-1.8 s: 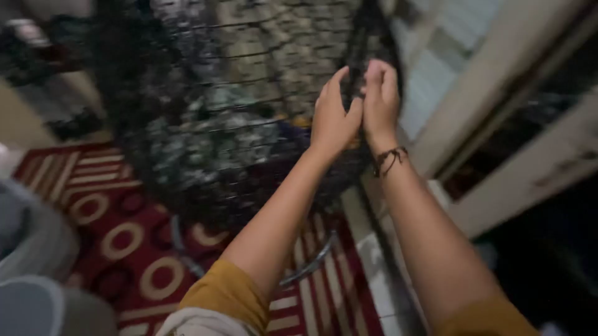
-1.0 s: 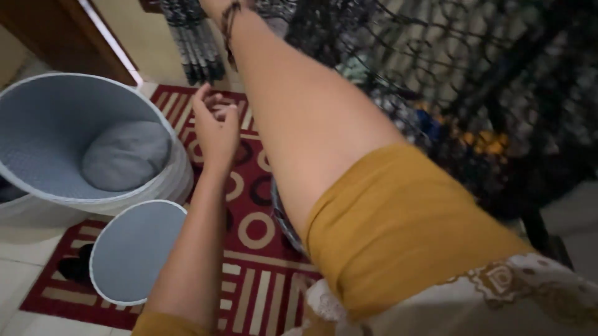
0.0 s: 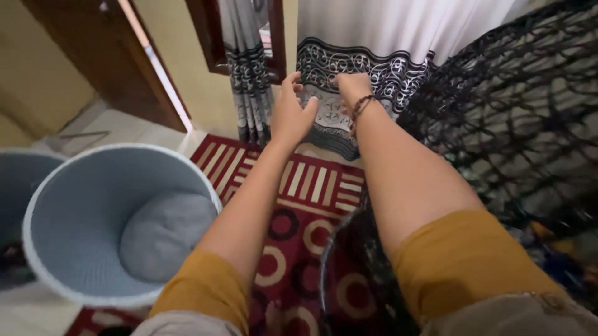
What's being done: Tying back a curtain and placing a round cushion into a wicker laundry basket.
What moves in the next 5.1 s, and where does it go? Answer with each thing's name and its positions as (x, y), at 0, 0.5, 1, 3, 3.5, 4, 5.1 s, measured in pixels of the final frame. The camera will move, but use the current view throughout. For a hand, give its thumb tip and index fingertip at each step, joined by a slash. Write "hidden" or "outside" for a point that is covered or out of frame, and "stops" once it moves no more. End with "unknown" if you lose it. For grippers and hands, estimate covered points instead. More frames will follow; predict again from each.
white curtain with black floral pattern: (383, 42) (383, 42) (383, 42) outside outside outside outside
left hand: (315, 102)/(295, 76) (376, 53)/(364, 28) (417, 6)/outside outside outside outside outside
right hand: (336, 80)/(338, 88) (428, 40)/(437, 40) outside unknown

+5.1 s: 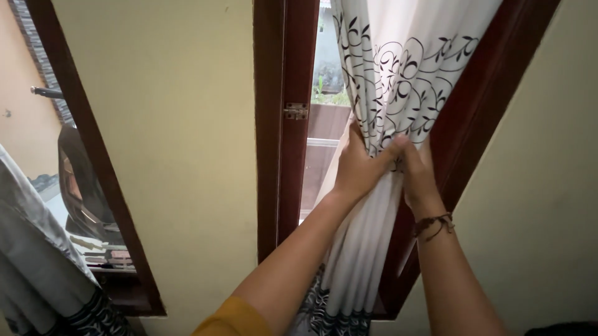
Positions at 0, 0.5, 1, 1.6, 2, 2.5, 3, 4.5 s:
white curtain with black floral pattern: (388, 131) (394, 131) (413, 137) (398, 120) (403, 123) (398, 118) (390, 117) (382, 123)
black and white bow tieback: hidden hidden (444, 191) (415, 166) (425, 179) (414, 177) (402, 169) (400, 170)
left hand: (398, 135)/(368, 113) (415, 153)/(386, 131) (400, 138)/(394, 125) (394, 155)/(409, 131) (412, 160)/(407, 130) (409, 159)/(409, 148) (391, 153)/(394, 144) (392, 173)/(394, 154)
right hand: (408, 134)/(404, 117) (363, 177)/(382, 146) (448, 169)/(443, 150) (400, 172)/(415, 155) (406, 186)/(434, 157) (418, 169)/(429, 150) (426, 185)/(424, 145) (418, 167)/(417, 159)

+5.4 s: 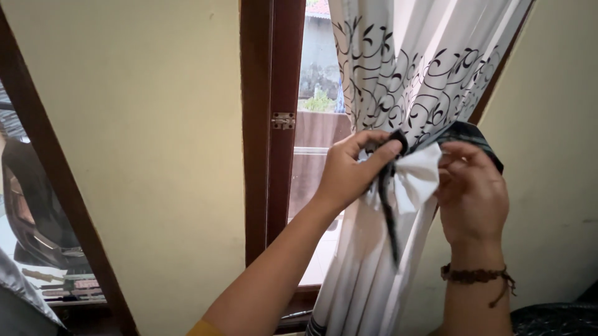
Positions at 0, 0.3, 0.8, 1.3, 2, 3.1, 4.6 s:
white curtain with black floral pattern: (402, 112) (402, 110) (408, 109) (416, 111) (416, 108) (417, 115) (435, 99)
black and white bow tieback: (406, 159) (407, 159) (415, 159) (417, 164) (420, 152) (422, 154) (456, 145)
left hand: (399, 151)/(394, 143) (395, 139)/(396, 151) (386, 143)/(393, 150) (386, 147)/(393, 150) (392, 150)/(392, 142) (390, 149)/(391, 146) (378, 147)/(381, 149)
right hand: (455, 159)/(443, 146) (396, 183)/(400, 163) (445, 163)/(440, 156) (432, 174)/(438, 158) (424, 162)/(425, 150) (419, 179)/(415, 166) (476, 177)/(511, 161)

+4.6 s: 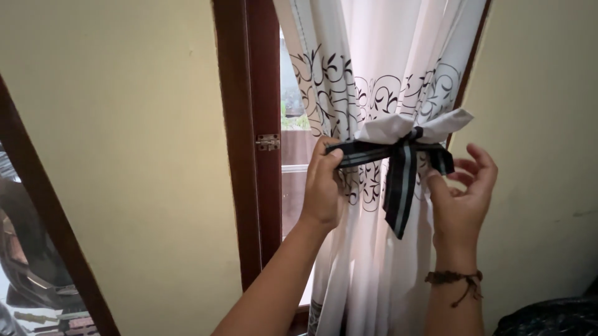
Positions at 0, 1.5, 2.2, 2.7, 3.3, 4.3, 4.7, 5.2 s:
white curtain with black floral pattern: (383, 103) (389, 108) (394, 104) (403, 107) (408, 109) (399, 110) (393, 108) (390, 103)
black and white bow tieback: (408, 142) (392, 145) (408, 140) (421, 141) (429, 143) (390, 147) (418, 129) (387, 138)
left hand: (339, 153)/(343, 154) (344, 139)/(351, 133) (358, 140)/(370, 133) (376, 136)/(391, 143) (380, 138)/(377, 138) (388, 163)/(376, 138) (374, 149)/(373, 142) (360, 149)/(364, 135)
right hand: (433, 169)/(461, 151) (434, 161)/(438, 154) (428, 152)/(433, 154) (432, 146)/(429, 143) (501, 139)/(492, 128) (392, 158)/(404, 140) (382, 169)/(369, 159) (400, 136)/(403, 137)

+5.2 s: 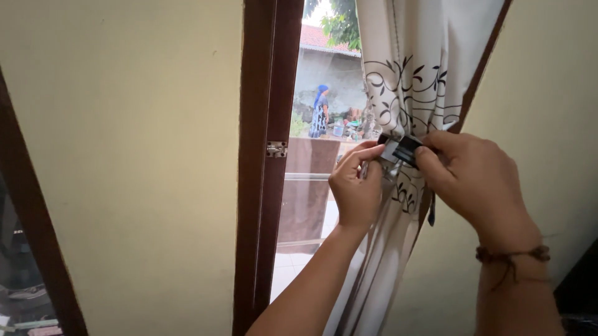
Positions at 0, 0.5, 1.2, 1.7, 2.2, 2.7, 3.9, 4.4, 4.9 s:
white curtain with black floral pattern: (411, 117) (415, 105) (409, 120) (411, 118) (394, 112) (379, 122) (338, 217) (324, 256) (313, 250)
black and white bow tieback: (404, 151) (396, 150) (419, 152) (423, 152) (407, 145) (395, 151) (352, 169) hidden hidden
left hand: (374, 160)/(380, 146) (378, 158)/(384, 145) (413, 211)/(381, 155) (395, 202)/(388, 166) (374, 219)/(365, 180) (346, 234)/(349, 206) (326, 220)/(312, 193) outside/(315, 328) (340, 270)/(301, 238)
right hand: (421, 150)/(421, 152) (409, 149)/(415, 151) (428, 167)/(426, 157) (442, 167)/(444, 151) (405, 191)/(397, 193) (424, 152)/(422, 122) (359, 216)/(356, 184) (315, 325)/(316, 326) (335, 282)/(331, 277)

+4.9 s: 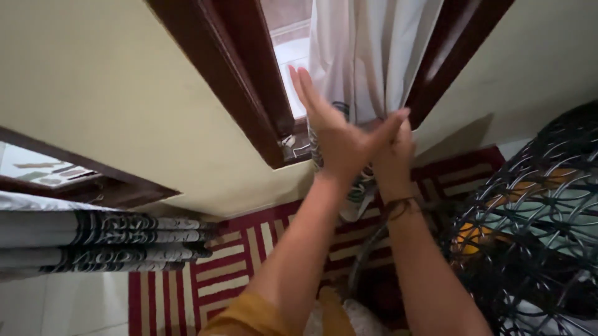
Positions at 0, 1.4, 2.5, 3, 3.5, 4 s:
white curtain with black floral pattern: (360, 75) (380, 225) stops
left hand: (405, 115)/(336, 64) (270, 307)/(234, 304) outside outside outside outside
right hand: (391, 117)/(386, 107) (295, 268)/(300, 254) outside outside outside outside

